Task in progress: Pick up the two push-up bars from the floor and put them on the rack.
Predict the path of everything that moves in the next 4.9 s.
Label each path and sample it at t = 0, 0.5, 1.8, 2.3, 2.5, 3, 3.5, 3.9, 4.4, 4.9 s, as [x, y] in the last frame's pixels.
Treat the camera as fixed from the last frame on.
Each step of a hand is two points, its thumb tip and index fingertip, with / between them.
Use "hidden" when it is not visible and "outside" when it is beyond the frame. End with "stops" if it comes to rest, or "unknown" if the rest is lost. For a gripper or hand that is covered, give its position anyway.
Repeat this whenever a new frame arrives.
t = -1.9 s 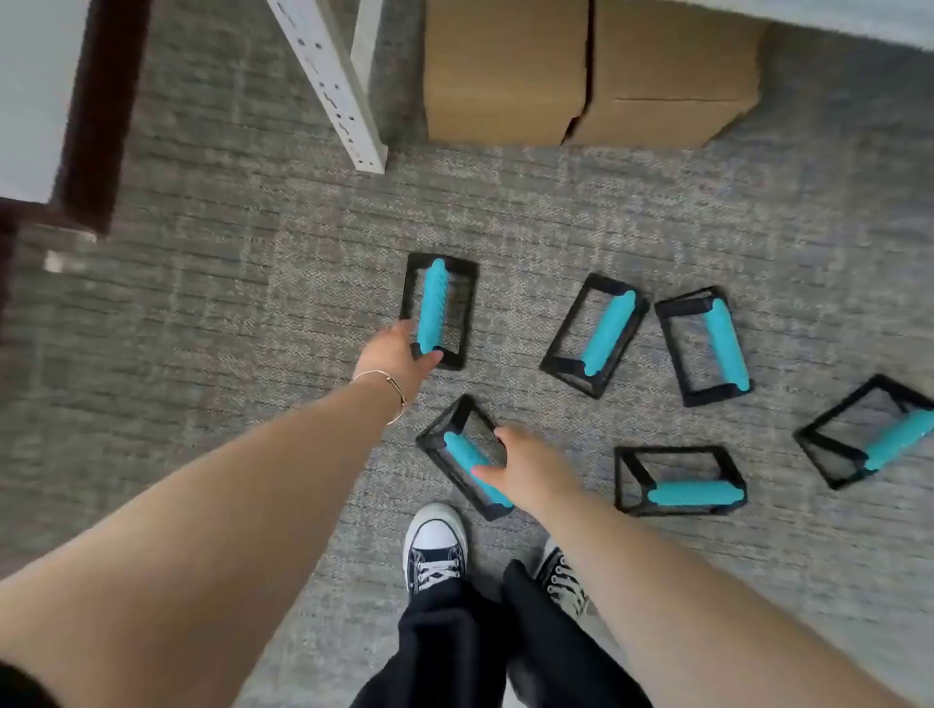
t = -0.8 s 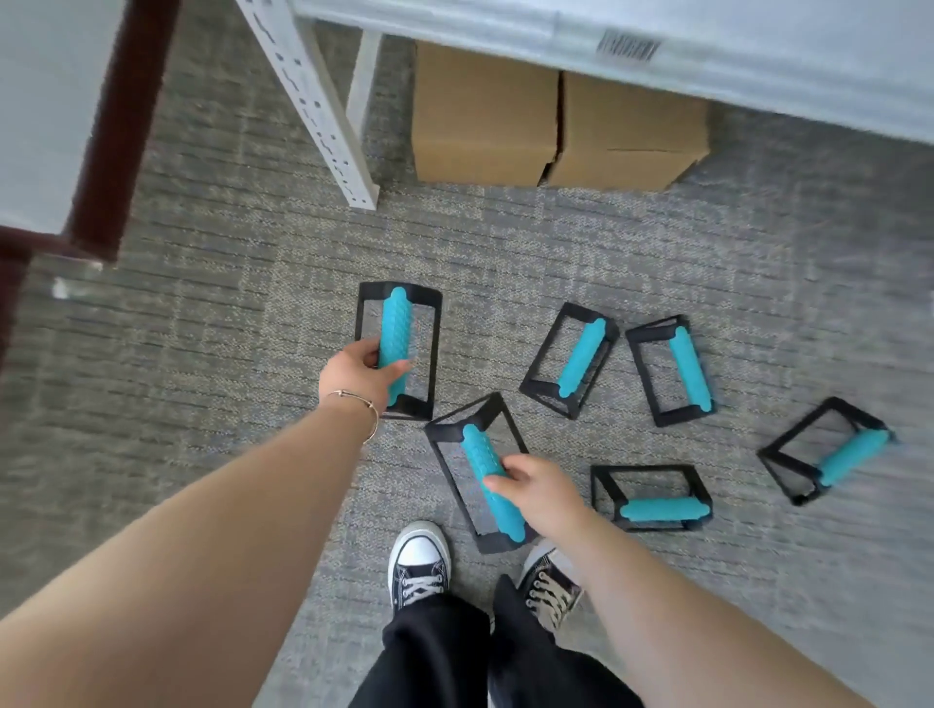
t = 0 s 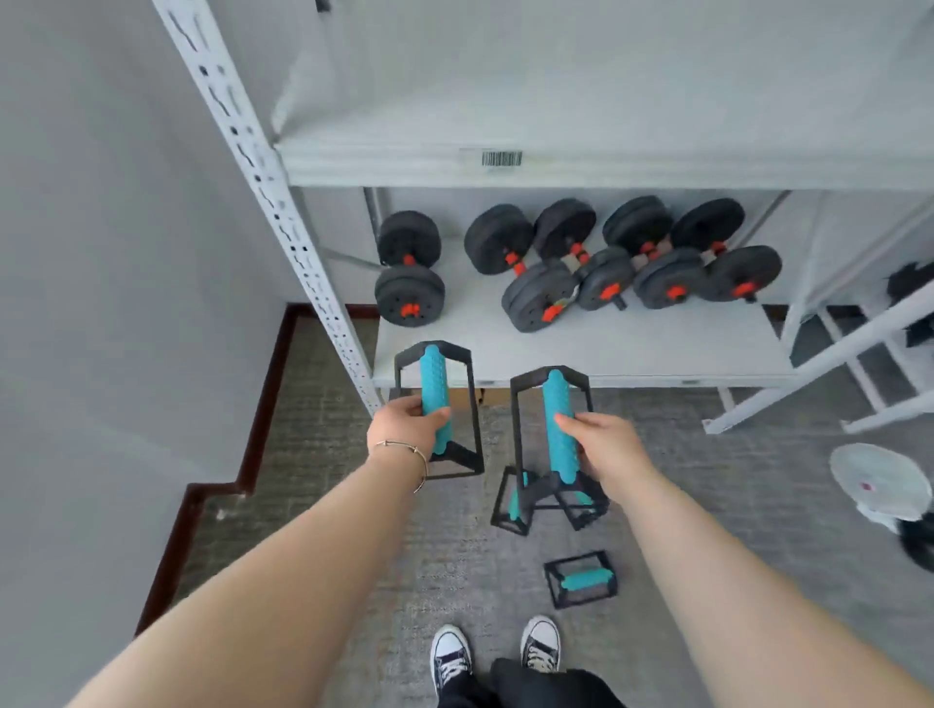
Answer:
black push-up bar with teal grip: [438, 409] [464, 264] [395, 29] stops
black push-up bar with teal grip: [556, 438] [643, 268] [514, 41] stops
black push-up bar with teal grip: [582, 501] [582, 501] [582, 501] [582, 501] [582, 501] [582, 501] [582, 501] [582, 501] [582, 501] [569, 488]
left hand: [448, 406]/[428, 398] [487, 243]/[454, 237] outside outside [429, 9]/outside [570, 153]/[538, 97] [600, 355]/[574, 314] [560, 451]/[538, 428] [536, 488]/[518, 471] [524, 494]/[508, 484]
right hand: [549, 424]/[553, 427] [643, 223]/[639, 241] outside/[513, 16] outside/[530, 11] [522, 13]/outside [642, 164]/[668, 106] [666, 354]/[684, 319] [616, 474]/[634, 455] [577, 494]/[589, 480] [570, 491]/[581, 481]

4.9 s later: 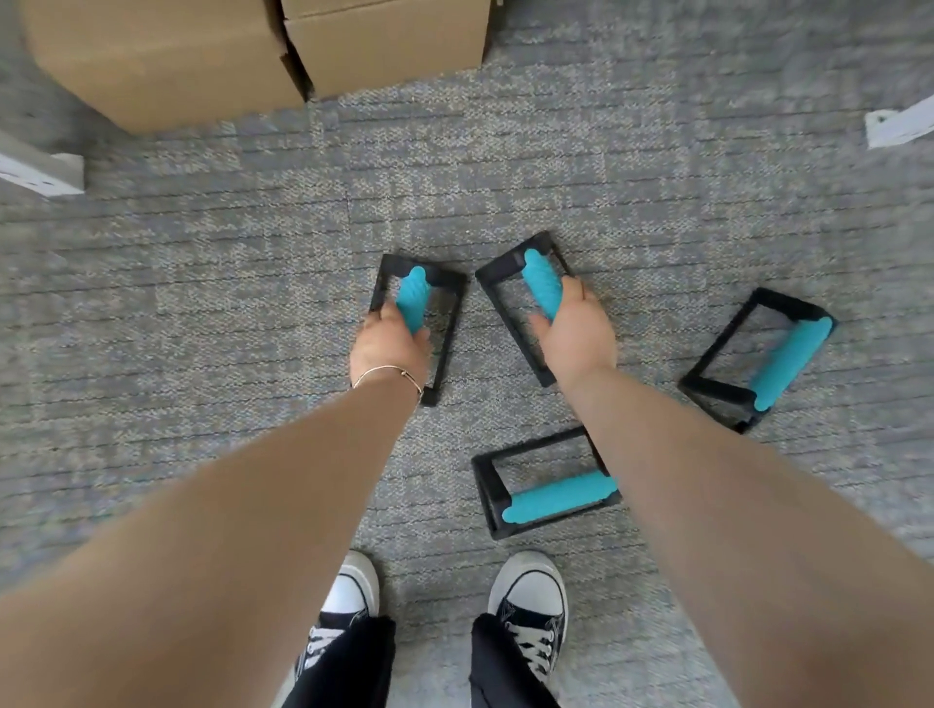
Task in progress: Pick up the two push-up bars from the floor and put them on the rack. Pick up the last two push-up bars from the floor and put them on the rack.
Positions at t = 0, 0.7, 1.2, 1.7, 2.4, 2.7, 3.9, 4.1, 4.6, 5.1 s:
black push-up bar with teal grip: [414, 326] [294, 355] hidden hidden hidden hidden hidden hidden hidden hidden
black push-up bar with teal grip: [534, 304] [821, 362] hidden hidden hidden hidden hidden hidden hidden hidden
left hand: [421, 327]/[385, 305] [399, 315]/[338, 305] unknown
right hand: [536, 314]/[566, 285] [679, 341]/[729, 366] unknown

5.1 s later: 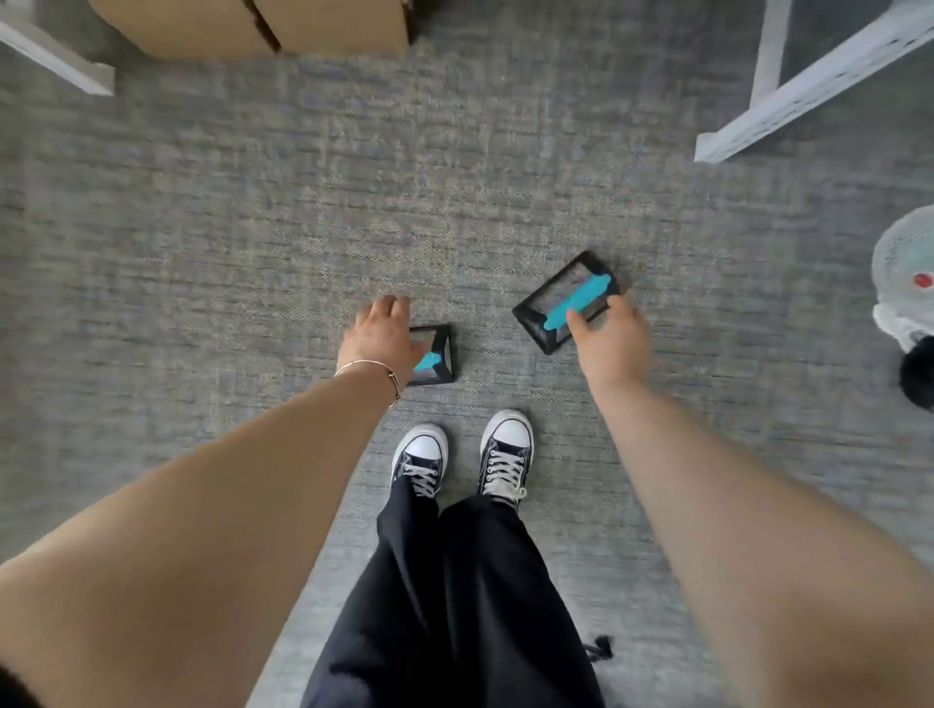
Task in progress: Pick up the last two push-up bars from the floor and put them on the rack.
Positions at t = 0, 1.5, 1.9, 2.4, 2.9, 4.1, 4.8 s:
black push-up bar with teal grip: [420, 356] [374, 322] hidden hidden hidden hidden hidden
black push-up bar with teal grip: [569, 302] [602, 292] hidden hidden hidden hidden hidden
left hand: [426, 339]/[401, 295] [405, 254]/[371, 265] unknown
right hand: [572, 309]/[610, 301] [547, 374]/[583, 355] unknown

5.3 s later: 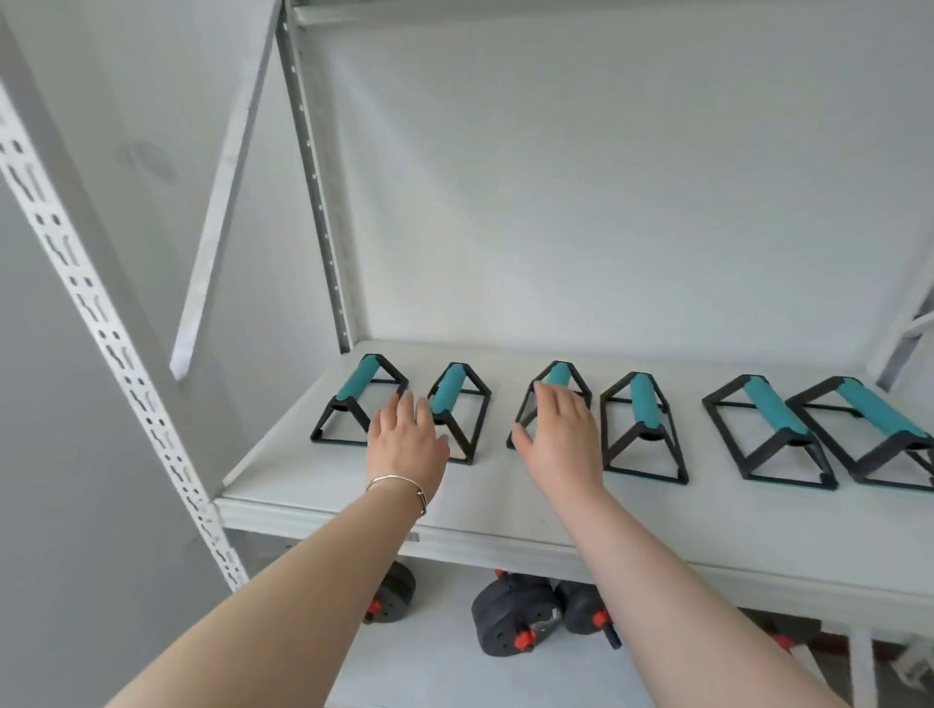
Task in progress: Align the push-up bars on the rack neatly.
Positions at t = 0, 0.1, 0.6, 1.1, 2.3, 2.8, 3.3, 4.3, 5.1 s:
black push-up bar with teal grip: [359, 399] [359, 399] [359, 399] [369, 395] [388, 367] [399, 351] [404, 348] stops
black push-up bar with teal grip: [452, 410] [452, 410] [452, 410] [453, 400] [484, 372] [492, 355] stops
left hand: [445, 430]/[423, 394] [421, 426]/[400, 392] [379, 380]/[356, 357] [371, 378]/[363, 363] [395, 354]/[399, 340] [407, 341]/[414, 328] [414, 335]/[418, 324] stops
right hand: [521, 430]/[542, 393] [496, 430]/[519, 394] [435, 377]/[462, 366] [433, 378]/[459, 362] [479, 359]/[478, 350] [488, 342]/[486, 333] [477, 339]/[478, 332] stops

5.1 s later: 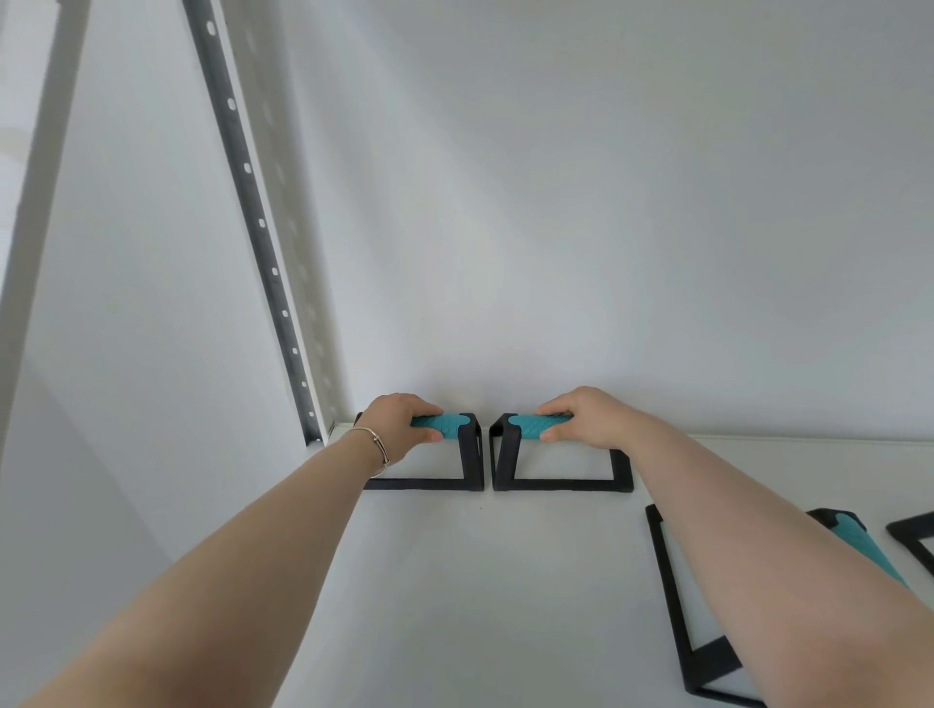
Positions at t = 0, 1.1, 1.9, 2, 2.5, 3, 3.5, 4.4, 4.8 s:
black push-up bar with teal grip: [693, 613] [693, 613] [693, 613] [693, 613] [698, 570] [559, 550] [398, 531] [414, 511] [417, 509]
black push-up bar with teal grip: [855, 545] [855, 545] [855, 545] [855, 545] [860, 612] [800, 604] [613, 555] [584, 542] [580, 545]
left hand: [436, 428]/[440, 409] [511, 443]/[484, 390] [812, 560]/[724, 489] [793, 559]/[714, 510] [756, 555]/[718, 545] [611, 556]/[605, 518] [411, 545]/[434, 506] [413, 519]/[430, 484] [438, 509]/[439, 483]
right hand: [546, 436]/[537, 415] [614, 451]/[638, 414] [850, 549]/[889, 531] [834, 556]/[875, 550] [847, 578]/[876, 549] [786, 588]/[773, 538] [604, 548]/[580, 504] [569, 530]/[554, 490] [546, 518]/[539, 486]

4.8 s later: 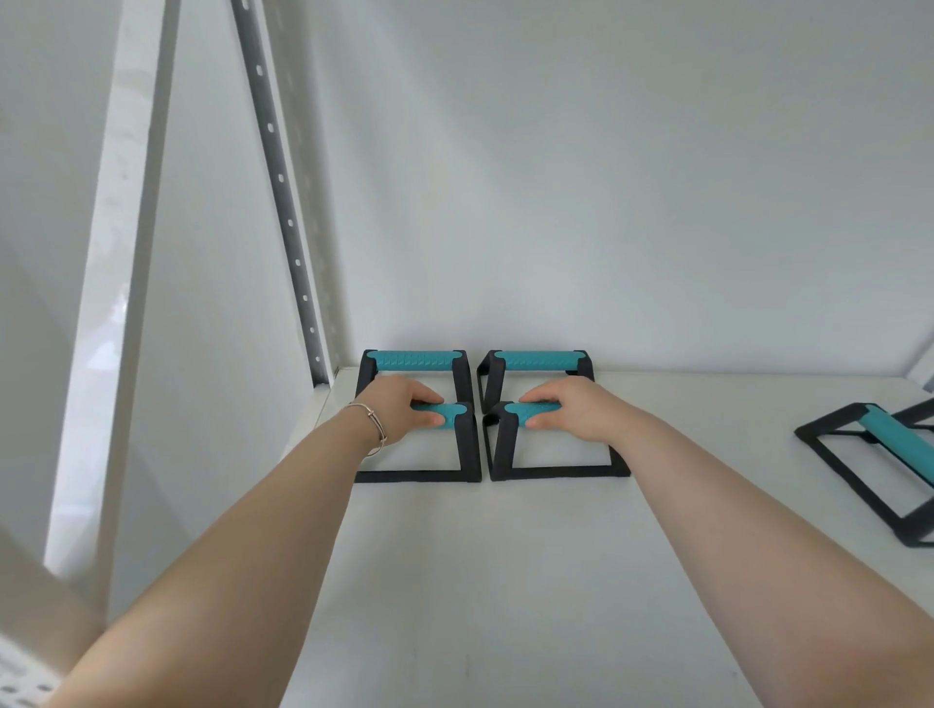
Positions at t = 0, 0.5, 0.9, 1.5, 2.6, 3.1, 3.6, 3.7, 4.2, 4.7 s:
black push-up bar with teal grip: [414, 442] [415, 442] [417, 442] [418, 442] [394, 433] stops
black push-up bar with teal grip: [880, 467] [880, 467] [880, 467] [880, 467] [880, 467] [880, 467] [868, 475] [865, 475] [799, 481] [631, 537]
black push-up bar with teal grip: outside outside outside outside outside outside outside outside [933, 466] [818, 517]
left hand: [440, 416]/[439, 400] [440, 412]/[439, 400] [441, 413]/[440, 401] [441, 412]/[441, 400] [640, 393]/[605, 348] [908, 421]/[849, 387] outside/[879, 431] outside/[880, 432] [861, 458]/[828, 443] [683, 533]/[677, 490]
right hand: [529, 421]/[522, 400] [527, 421]/[518, 406] [530, 418]/[521, 402] [530, 419]/[522, 400] [718, 400]/[753, 366] outside outside outside outside/[928, 424] [820, 508]/[784, 467]

